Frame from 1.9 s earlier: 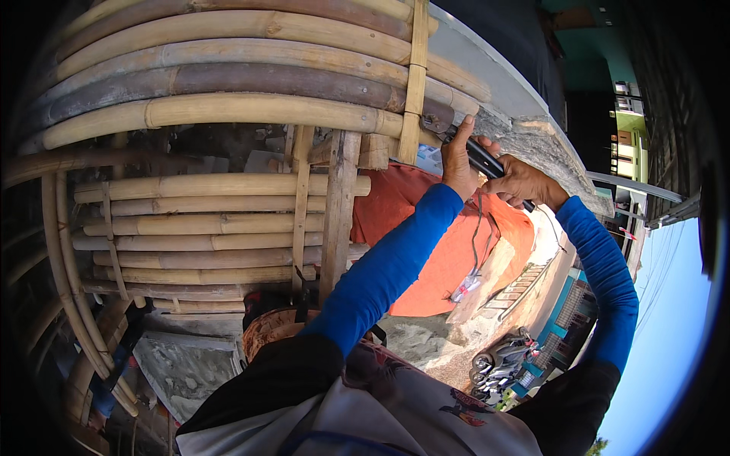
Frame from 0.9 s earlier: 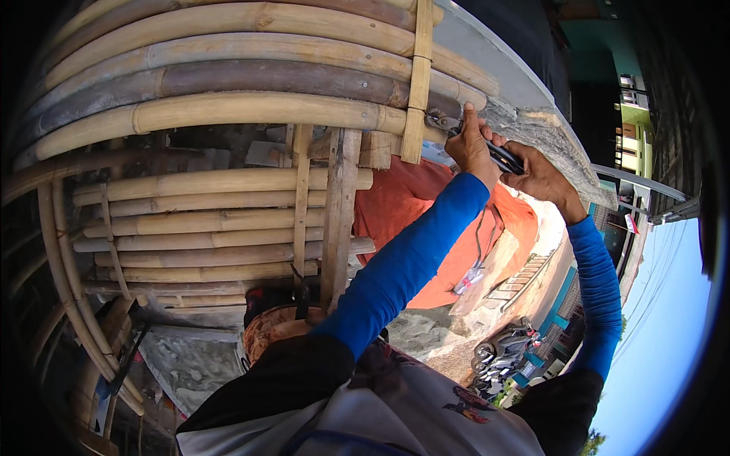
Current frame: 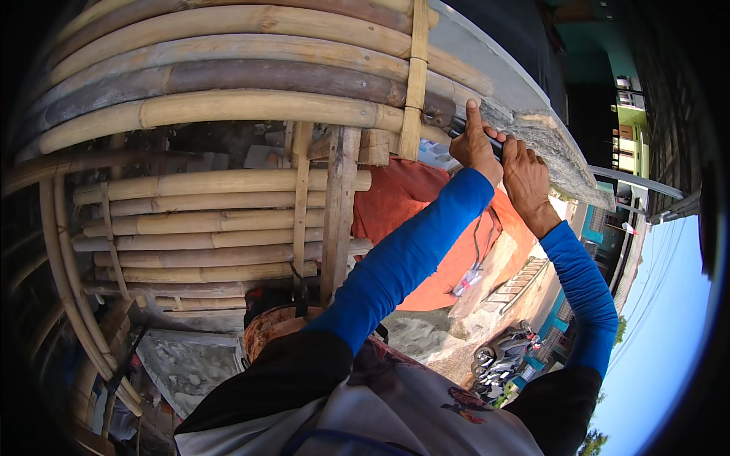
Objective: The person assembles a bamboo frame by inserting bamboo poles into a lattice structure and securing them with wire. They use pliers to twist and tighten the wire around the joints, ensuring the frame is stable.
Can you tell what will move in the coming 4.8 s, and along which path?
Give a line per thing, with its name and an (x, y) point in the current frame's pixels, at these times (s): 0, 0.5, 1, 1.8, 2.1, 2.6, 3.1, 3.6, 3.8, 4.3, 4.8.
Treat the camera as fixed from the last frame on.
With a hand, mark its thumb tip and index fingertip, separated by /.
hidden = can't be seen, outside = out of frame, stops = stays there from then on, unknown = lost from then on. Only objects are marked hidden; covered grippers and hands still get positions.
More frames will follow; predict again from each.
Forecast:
black-handled pliers: (490, 144) (489, 155) (490, 153) (487, 143) (490, 143) (487, 157) (488, 163) (482, 196) (478, 229) (390, 255) (389, 289)
thin piece of tie wire: hidden (553, 210) (550, 229) hidden hidden hidden hidden hidden (466, 321) (384, 303) (395, 306)
left hand: (467, 97)/(483, 124) (470, 106)/(479, 127) (473, 115)/(483, 126) (475, 109)/(481, 112) (473, 107)/(476, 110) (467, 106)/(479, 121) (464, 108)/(480, 132) (478, 140)/(478, 156) (493, 171)/(485, 188) (406, 189)/(393, 199) (397, 229)/(385, 204)
right hand: (509, 155)/(511, 142) (490, 175)/(496, 177) (505, 173)/(500, 158) (497, 175)/(496, 162) (510, 163)/(515, 147) (488, 173)/(501, 185) (487, 191)/(496, 193) (481, 226)/(482, 234) (473, 263)/(460, 257) (389, 290)/(389, 286) (398, 317)/(395, 313)

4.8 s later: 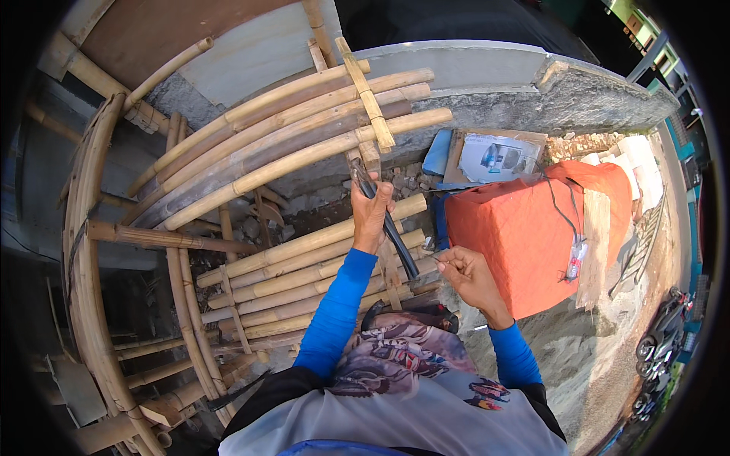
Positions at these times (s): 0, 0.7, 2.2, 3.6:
black-handled pliers: (381, 217) (361, 122) (332, 110) (326, 135)
thin piece of tie wire: (432, 256) (469, 216) (460, 154) (390, 42)
left hand: (370, 178)/(375, 177) (379, 135)/(355, 139) (338, 114)/(321, 117) (356, 48)/(350, 59)
right hand: (439, 266)/(438, 266) (465, 225)/(459, 231) (465, 171)/(457, 165) (410, 67)/(408, 60)

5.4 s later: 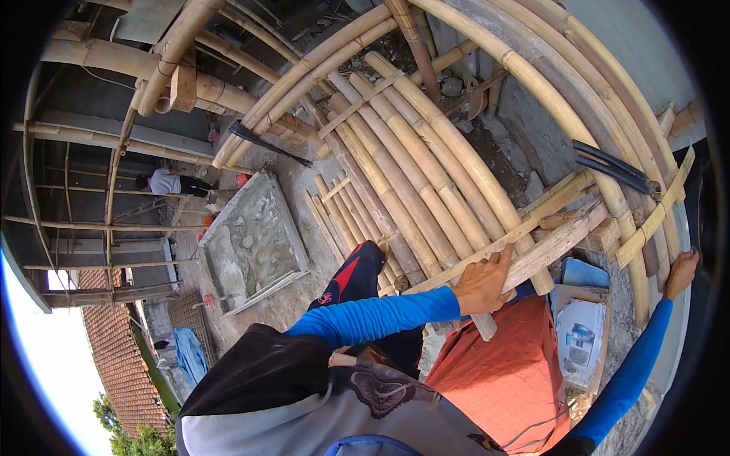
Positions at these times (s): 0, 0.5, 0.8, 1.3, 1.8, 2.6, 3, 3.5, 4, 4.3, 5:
thin piece of tie wire: hidden hidden hidden hidden hidden (683, 242) (680, 246) (677, 252) (674, 258) (677, 272) (683, 301)
left hand: (508, 295)/(506, 251) (500, 320)/(505, 270) (480, 327)/(487, 305) (476, 303)/(474, 297) (492, 289)/(487, 283) (459, 266)/(470, 265) (315, 372)/(323, 365) unknown

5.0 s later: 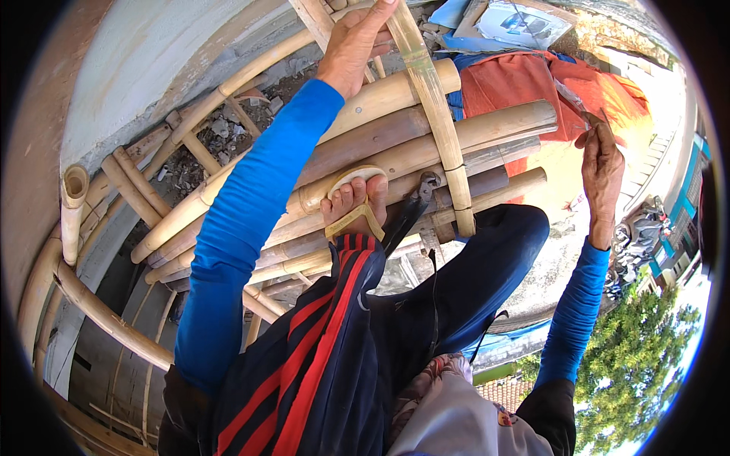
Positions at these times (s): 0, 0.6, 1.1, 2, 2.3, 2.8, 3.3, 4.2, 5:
thin piece of tie wire: (570, 117) (478, 169) (445, 163) (490, 115) (471, 75) hidden hidden hidden hidden
left hand: (389, 5)/(387, 11) (416, 138)/(424, 139) (394, 122)/(406, 117) (410, 133)/(405, 121) (380, 117)/(380, 107) (384, 123)/(385, 110) (390, 122)/(393, 104) (394, 122)/(394, 104) (396, 112)/(396, 102)
right hand: (592, 131)/(584, 114) (540, 203)/(536, 182) (492, 202)/(490, 195) (549, 126)/(533, 111) (494, 68)/(481, 65) (455, 93)/(433, 88) (435, 88)/(424, 79) (437, 80)/(429, 74) (441, 76)/(434, 74)

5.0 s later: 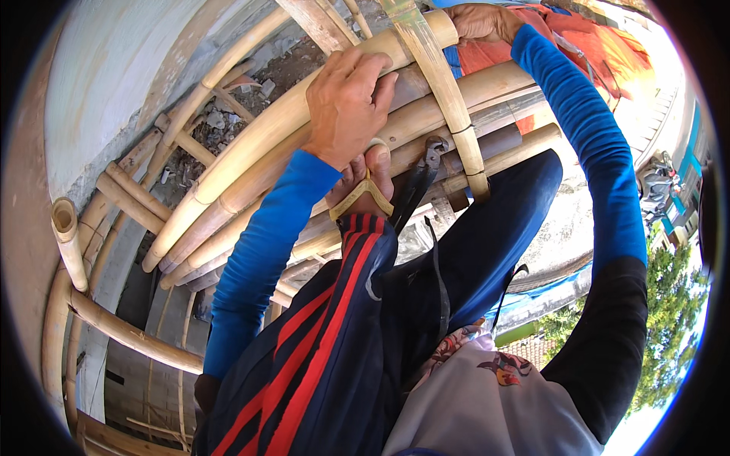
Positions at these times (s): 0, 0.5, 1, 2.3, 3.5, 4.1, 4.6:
thin piece of tie wire: hidden hidden hidden (577, 106) (614, 86) (524, 79) (537, 237)
left hand: (388, 76)/(386, 65) (389, 76)/(388, 68) (395, 72)/(397, 56) (492, 153)/(488, 151) (575, 85)/(567, 53) (509, 45)/(521, 53) outside
right hand: (433, 33)/(425, 32) (433, 30)/(426, 32) outside unknown

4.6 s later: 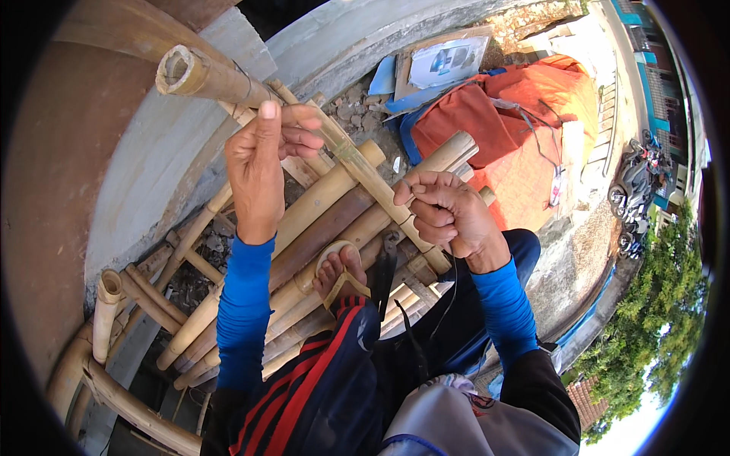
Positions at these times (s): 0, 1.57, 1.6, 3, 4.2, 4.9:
thin piece of tie wire: (453, 268) hidden hidden hidden (386, 167) (379, 186)
left hand: (299, 121)/(313, 120) (337, 194)/(339, 186) (337, 195)/(339, 187) (345, 201)/(350, 191) (349, 187)/(350, 183) (362, 190)/(362, 184)
right hand: (416, 189)/(400, 201) (384, 156)/(382, 156) (380, 158)/(378, 156) (354, 161)/(345, 166) (418, 172)/(420, 169) (401, 186)/(406, 189)

